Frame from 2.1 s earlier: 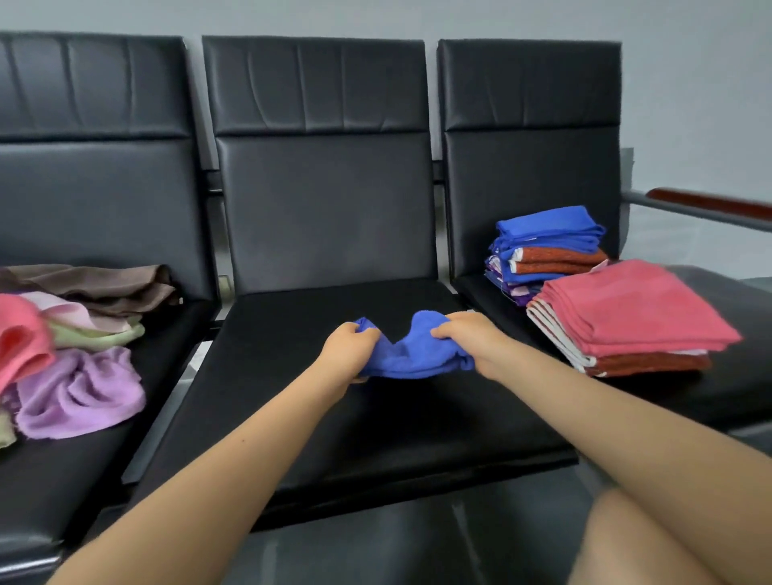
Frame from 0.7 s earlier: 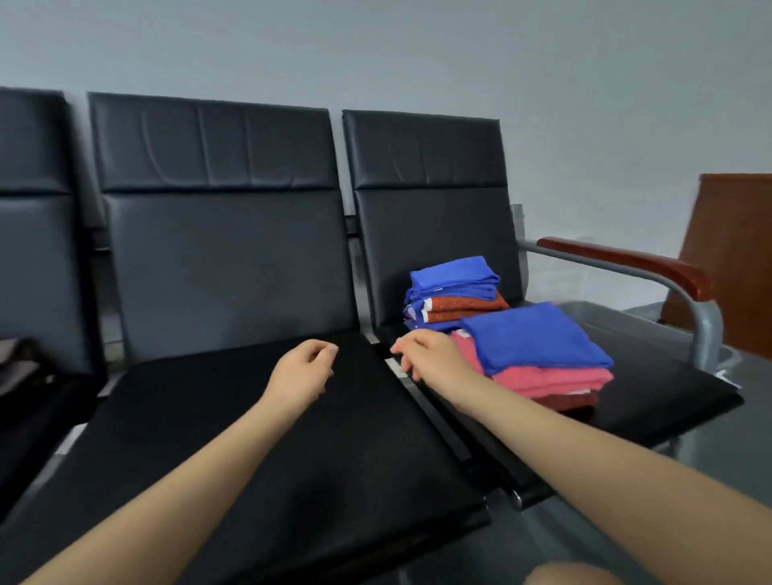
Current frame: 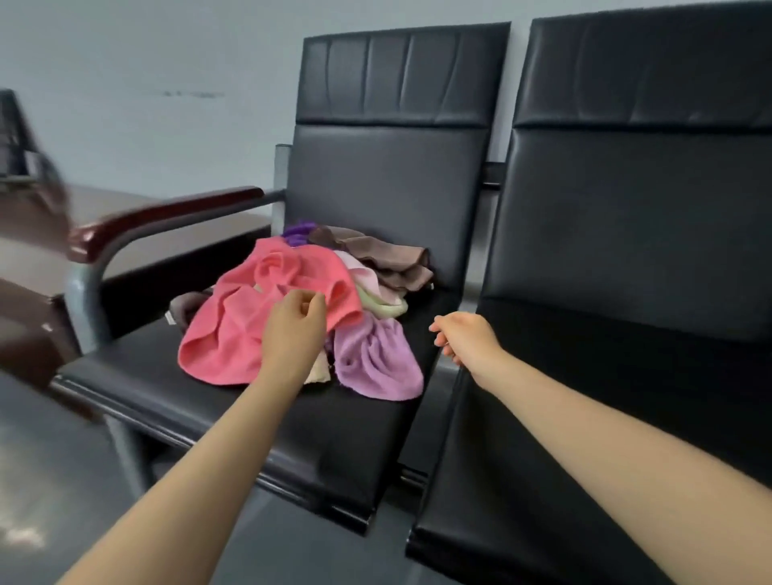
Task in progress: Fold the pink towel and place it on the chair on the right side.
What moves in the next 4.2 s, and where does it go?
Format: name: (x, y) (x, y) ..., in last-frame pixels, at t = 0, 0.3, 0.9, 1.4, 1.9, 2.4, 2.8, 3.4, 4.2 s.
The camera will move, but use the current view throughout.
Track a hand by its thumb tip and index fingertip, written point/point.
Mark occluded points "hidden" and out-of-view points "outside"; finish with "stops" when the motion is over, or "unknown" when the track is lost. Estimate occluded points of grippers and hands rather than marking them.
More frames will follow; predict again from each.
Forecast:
coral pink towel: (259, 308) (268, 299) (263, 251) (284, 321) (258, 323) (364, 203) outside outside (741, 485)
left hand: (321, 296)/(322, 314) (253, 328)/(240, 330) (243, 321)/(249, 343) (240, 321)/(253, 341) (237, 319)/(248, 333) (335, 172)/(368, 184) (655, 210)/(686, 213) (746, 403)/(736, 422) (604, 364)/(602, 367)
right hand: (440, 324)/(435, 336) (344, 273)/(356, 294) (386, 173)/(360, 181) (345, 288)/(356, 301) (273, 289)/(275, 294) (408, 128)/(394, 144) outside/(750, 192) outside outside

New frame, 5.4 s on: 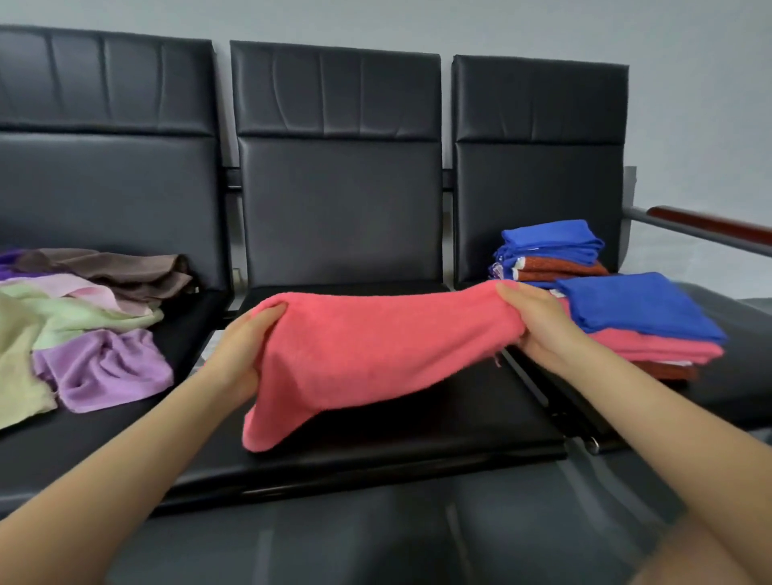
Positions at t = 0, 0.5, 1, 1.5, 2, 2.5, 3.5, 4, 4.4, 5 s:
coral pink towel: (380, 347) (391, 413) (379, 417) (379, 402) (384, 395) (385, 403) (362, 375) (378, 399) (371, 396) (369, 354)
left hand: (288, 307)/(297, 301) (303, 388)/(288, 380) (280, 330)/(276, 349) (311, 316)/(308, 345) (264, 298)/(276, 298) (301, 312)/(288, 335) (282, 300)/(277, 309) (321, 331)/(327, 336) (352, 444)/(339, 419) (339, 343)/(334, 347)
right hand: (494, 285)/(484, 285) (468, 343)/(473, 356) (366, 313)/(376, 313) (398, 286)/(395, 290) (448, 278)/(448, 283) (436, 316)/(440, 328) (418, 296)/(423, 290) (396, 314)/(390, 318) (404, 402)/(408, 401) (419, 341)/(417, 342)

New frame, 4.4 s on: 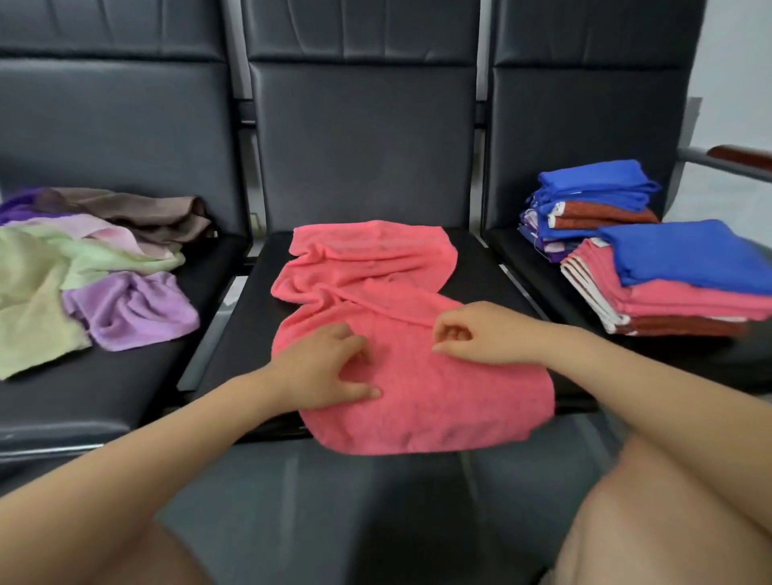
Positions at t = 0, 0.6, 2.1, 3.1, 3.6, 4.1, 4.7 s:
coral pink towel: (398, 344) (395, 302) (382, 292) (394, 337) (395, 326) (382, 319) (385, 342)
left hand: (379, 390)/(365, 365) (365, 290)/(359, 294) (311, 262)/(298, 285) (318, 271)/(308, 292) (303, 244)/(314, 262) (284, 238)/(288, 243) (290, 272)/(286, 276)
right hand: (432, 351)/(436, 350) (448, 290)/(446, 291) (449, 243)/(454, 263) (440, 271)/(451, 287) (460, 233)/(467, 256) (450, 223)/(445, 230) (437, 264)/(436, 269)

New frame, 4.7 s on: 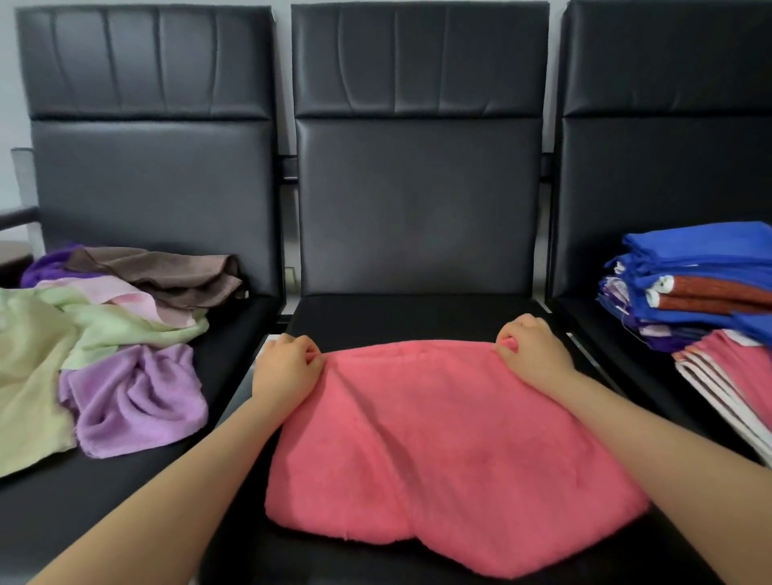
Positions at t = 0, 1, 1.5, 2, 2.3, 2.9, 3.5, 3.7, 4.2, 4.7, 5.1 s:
coral pink towel: (434, 446) (435, 438) (448, 403) (493, 313) (495, 366) (454, 459) (447, 437) (447, 435) (449, 419) (464, 433) (454, 436)
left hand: (321, 349)/(318, 353) (322, 348)/(321, 360) (306, 275)/(304, 297) (238, 6)/(273, 31) outside (313, 296)/(324, 296) (332, 313)/(334, 302) (333, 316)/(321, 300) (313, 405)/(312, 386) (367, 492)/(331, 425) (334, 478)/(356, 460)
right hand: (500, 344)/(499, 349) (501, 355)/(489, 351) (604, 261)/(599, 269) outside outside (548, 307)/(545, 312) (515, 317)/(516, 293) (513, 327)/(518, 299) (578, 409)/(575, 394) (648, 486)/(613, 445) (500, 501)/(482, 452)

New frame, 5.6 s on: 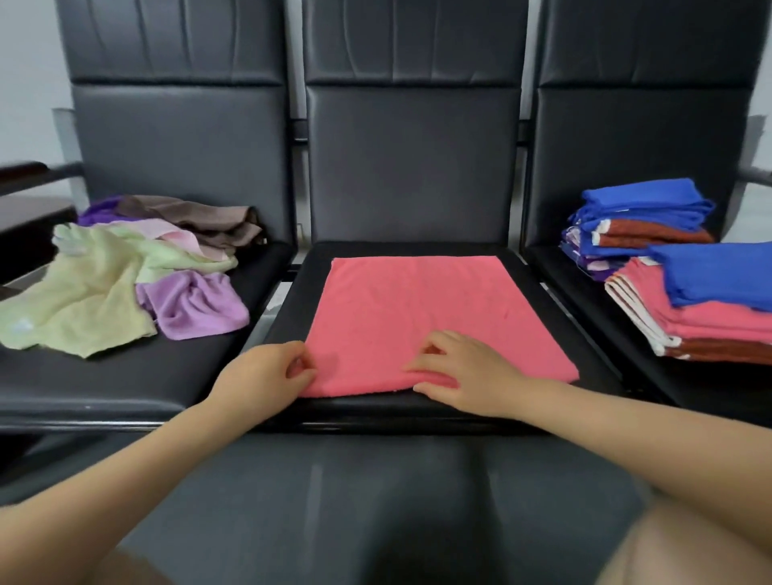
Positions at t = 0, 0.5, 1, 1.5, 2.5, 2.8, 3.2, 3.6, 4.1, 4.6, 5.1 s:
coral pink towel: (425, 320) (423, 312) (426, 314) (431, 313) (424, 322) (418, 318) (416, 319) (415, 314) (430, 320) (394, 319) (410, 320)
left hand: (313, 370)/(310, 369) (373, 358)/(365, 360) (381, 367)/(374, 357) (341, 352)/(330, 360) (336, 263)/(337, 269) (336, 269)/(334, 276) (328, 278)/(318, 273) (336, 294)/(317, 283) (334, 307)/(334, 289) (351, 273)/(356, 277) (399, 292)/(383, 310)
right hand: (414, 386)/(403, 370) (409, 370)/(407, 361) (467, 367)/(460, 363) (535, 353)/(532, 353) (516, 275)/(513, 277) (497, 269)/(494, 272) (499, 286)/(516, 278) (488, 304)/(515, 310) (529, 273)/(529, 282) (415, 278)/(408, 296) (452, 301)/(458, 298)

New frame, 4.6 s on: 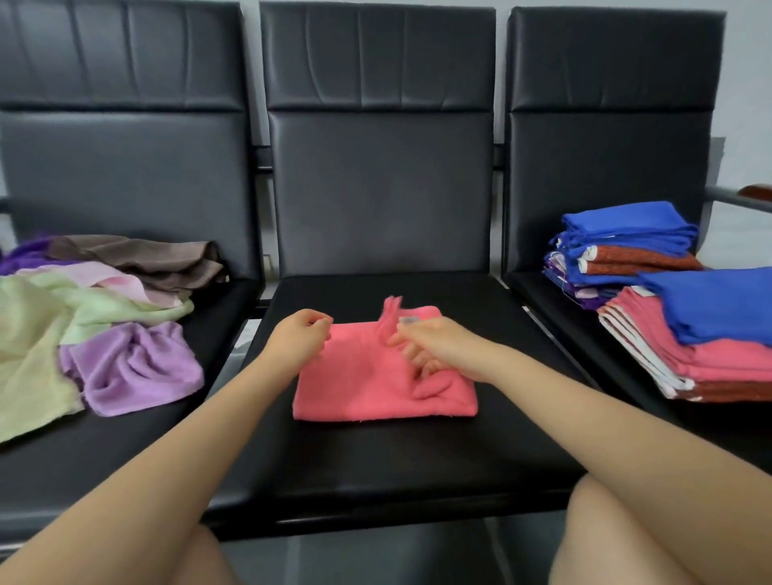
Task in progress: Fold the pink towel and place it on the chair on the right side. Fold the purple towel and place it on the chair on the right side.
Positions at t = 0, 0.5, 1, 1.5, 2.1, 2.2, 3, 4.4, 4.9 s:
coral pink towel: (376, 370) (394, 368) (376, 365) (363, 367) (454, 332) (491, 315) (738, 320) hidden hidden
light purple towel: (131, 365) (131, 365) (131, 365) (131, 365) (131, 365) (131, 365) (131, 365) (131, 365) (113, 373)
left hand: (324, 318)/(331, 321) (380, 336)/(363, 358) (337, 316)/(332, 335) (326, 346)/(308, 368) (418, 293)/(418, 294) (453, 283)/(442, 283) (711, 314)/(666, 307) (75, 351)/(89, 356) (88, 365)/(89, 382)
right hand: (397, 323)/(391, 343) (440, 345)/(446, 338) (419, 345)/(434, 328) (387, 363)/(412, 370) (487, 315)/(484, 317) (533, 288)/(527, 283) outside (217, 338)/(216, 352) (134, 344)/(156, 361)

